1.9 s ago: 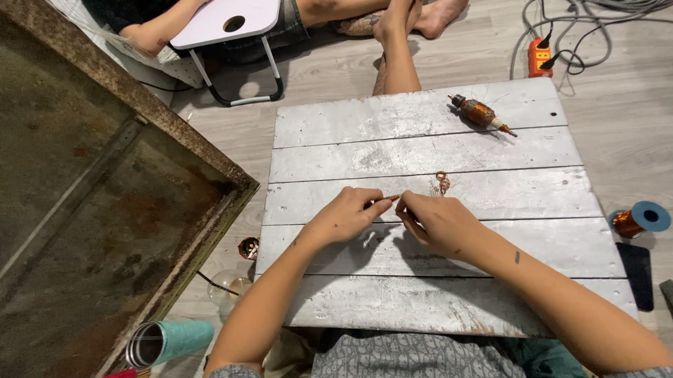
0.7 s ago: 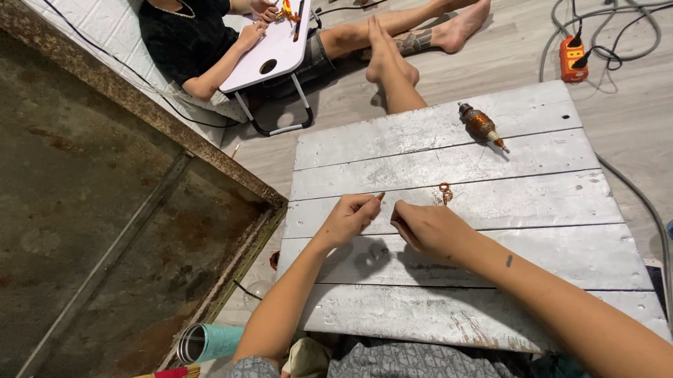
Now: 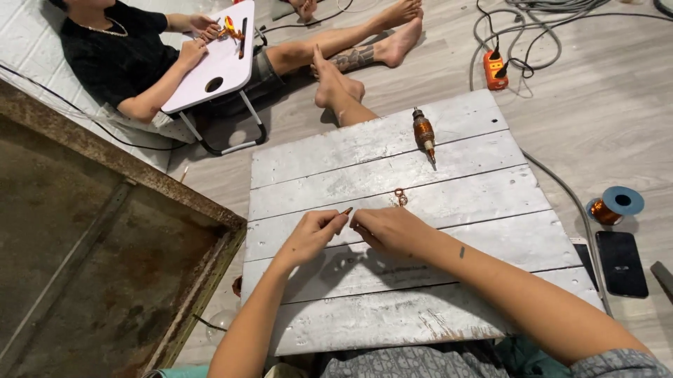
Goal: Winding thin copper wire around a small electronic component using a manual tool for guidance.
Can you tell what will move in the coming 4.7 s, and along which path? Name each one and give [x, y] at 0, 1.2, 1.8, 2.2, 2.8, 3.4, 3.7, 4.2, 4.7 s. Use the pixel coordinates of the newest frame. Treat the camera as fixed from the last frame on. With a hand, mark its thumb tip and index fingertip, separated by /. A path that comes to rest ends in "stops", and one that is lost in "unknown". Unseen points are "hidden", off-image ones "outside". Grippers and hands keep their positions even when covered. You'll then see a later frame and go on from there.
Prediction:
small copper-wound metal rod: [346, 212] [348, 215] [347, 233] [346, 218] [357, 245] [346, 219] [360, 252] [344, 216] [343, 232]
left hand: [346, 216]/[337, 239] [350, 218]/[338, 242] [355, 237]/[343, 253] [349, 223]/[341, 240] [360, 247]/[343, 262] [350, 222]/[339, 243] [362, 255]/[348, 269] [348, 221]/[338, 243] [349, 237]/[340, 253]

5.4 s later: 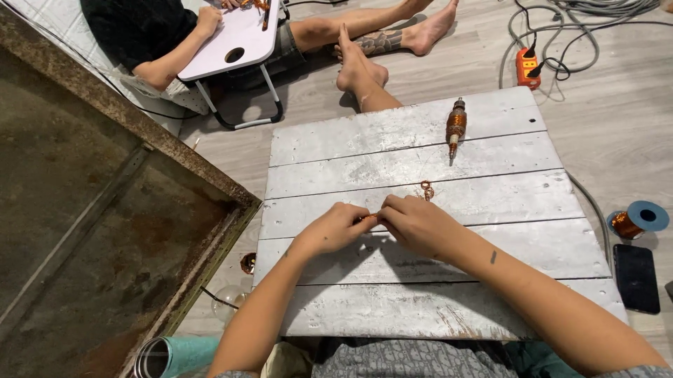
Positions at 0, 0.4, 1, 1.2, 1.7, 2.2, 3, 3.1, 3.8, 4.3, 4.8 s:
small copper-wound metal rod: [373, 216] [371, 207] [370, 205] [373, 209] [369, 205] [373, 218] [373, 215] [369, 204] [365, 208] [377, 230] [363, 202]
left hand: [377, 222]/[361, 240] [377, 212]/[360, 232] [375, 212]/[358, 232] [379, 212]/[358, 234] [373, 210]/[359, 231] [377, 222]/[360, 241] [376, 219]/[359, 241] [372, 210]/[354, 233] [368, 215]/[353, 231] [376, 234]/[367, 247] [365, 207]/[341, 231]
right hand: [383, 216]/[385, 219] [387, 211]/[384, 212] [387, 214]/[388, 214] [387, 212]/[385, 214] [389, 216]/[390, 218] [390, 220]/[391, 220] [390, 218]/[392, 222] [387, 216]/[389, 217] [384, 221]/[386, 222] [385, 221]/[385, 223] [373, 218]/[371, 221]

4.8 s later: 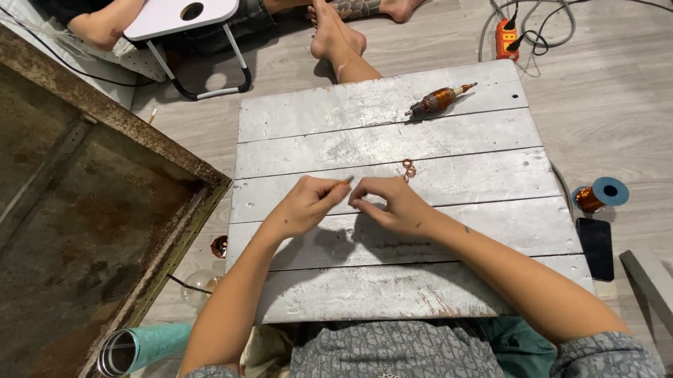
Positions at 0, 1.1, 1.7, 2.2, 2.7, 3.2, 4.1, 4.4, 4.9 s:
small copper-wound metal rod: [346, 182] [318, 161] [327, 163] [325, 159] [354, 185] [365, 205] [352, 203] [338, 175] [350, 190]
bunch of small copper wire rings: [408, 169] hidden [613, 265] hidden hidden hidden hidden hidden hidden
left hand: [349, 187]/[322, 212] [327, 158]/[311, 194] [337, 164]/[320, 195] [336, 159]/[319, 191] [361, 186]/[340, 209] [368, 209]/[345, 226] [342, 207]/[334, 228] [329, 184]/[328, 200] [347, 199]/[354, 208]
right hand: [357, 198]/[355, 202] [431, 203]/[424, 195] [597, 278]/[601, 271] [624, 311]/[637, 304] [391, 211]/[378, 179] [366, 187]/[368, 193] [362, 181]/[359, 183] [367, 196]/[362, 201] [364, 191]/[358, 193]

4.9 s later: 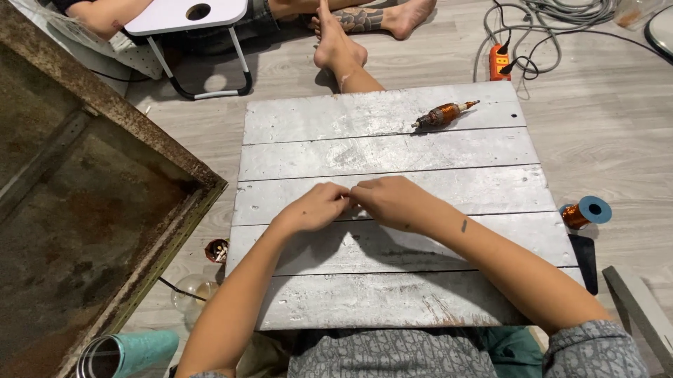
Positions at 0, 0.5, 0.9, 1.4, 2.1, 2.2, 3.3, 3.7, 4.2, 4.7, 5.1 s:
small copper-wound metal rod: [349, 195] [356, 184] [367, 207] [354, 196] [363, 187] [367, 196] [357, 164] [341, 154] [331, 152] [327, 150] [310, 145]
left hand: [347, 203]/[351, 213] [341, 193]/[347, 175] [355, 213]/[351, 195] [343, 194]/[344, 180] [346, 194]/[344, 173] [351, 203]/[350, 182] [358, 173]/[363, 183] [345, 165]/[349, 173] [335, 160]/[338, 166] [333, 157]/[335, 163] [316, 151]/[321, 158]
right hand: [363, 197]/[357, 198] [362, 198]/[355, 204] [361, 188]/[363, 184] [356, 194]/[356, 191] [365, 190]/[362, 187] [368, 187]/[363, 183] [369, 185]/[371, 185] [450, 119]/[441, 101] [443, 125]/[442, 103] stops

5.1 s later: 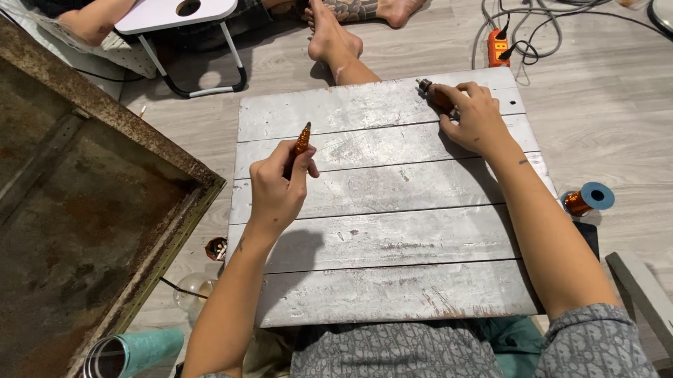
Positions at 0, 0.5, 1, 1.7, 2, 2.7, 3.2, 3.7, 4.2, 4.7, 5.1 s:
small copper-wound metal rod: [302, 140] [288, 144] [217, 118] [175, 114] [301, 136] [367, 177] [384, 215] [370, 183] [384, 214] [374, 208] [361, 174]
large copper-wound motor armature: [442, 98] [451, 101] [459, 106] [450, 106] [449, 111] [445, 124] stops
left hand: [309, 146]/[315, 152] [296, 147]/[303, 153] [234, 122]/[246, 129] [196, 119]/[212, 119] [310, 148]/[319, 148] [364, 183]/[367, 191] [364, 221]/[369, 207] [350, 196]/[353, 181] [355, 218]/[364, 198] [353, 214]/[363, 198] [339, 189]/[341, 166]
right hand: [444, 117]/[439, 87] [452, 118]/[447, 90] [465, 126]/[459, 88] [461, 125]/[449, 94] [414, 132]/[410, 90] [375, 192]/[371, 205] [381, 197]/[370, 198] [384, 212]/[373, 212] [387, 196]/[366, 191] [382, 195]/[371, 199] [381, 202]/[372, 203]

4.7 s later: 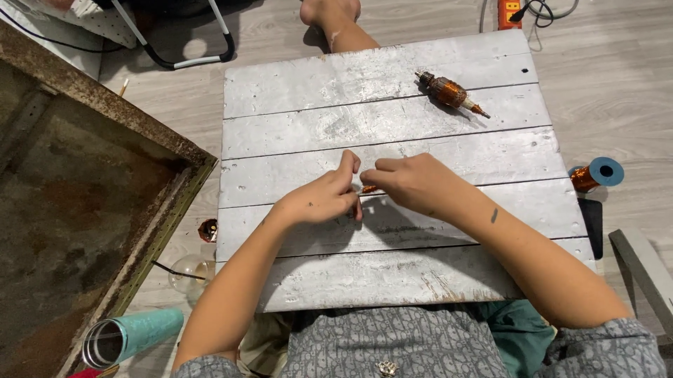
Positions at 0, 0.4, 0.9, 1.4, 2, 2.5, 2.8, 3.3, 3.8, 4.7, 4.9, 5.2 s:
small copper-wound metal rod: [369, 189] [354, 153] [372, 180] [377, 191] [357, 150] [371, 174] [374, 201] [358, 149] [387, 194] [368, 153] [380, 184] [373, 186]
left hand: [347, 196]/[356, 178] [330, 170]/[331, 144] [345, 190]/[349, 165] [354, 200]/[362, 181] [332, 167]/[333, 143] [348, 186]/[348, 160] [352, 208]/[360, 192] [344, 169]/[347, 149] [366, 201]/[367, 185] [359, 165]/[368, 159] [366, 188]/[370, 175] [366, 191]/[365, 185]
right hand: [377, 174]/[366, 179] [377, 182]/[367, 184] [379, 183]/[364, 185] [371, 174]/[369, 179] [375, 182]/[366, 182] [383, 179]/[364, 173] [378, 174]/[365, 178] [372, 179]/[362, 180] [388, 172]/[371, 174] [379, 176]/[377, 179] [390, 170]/[377, 174] [386, 175]/[370, 181]

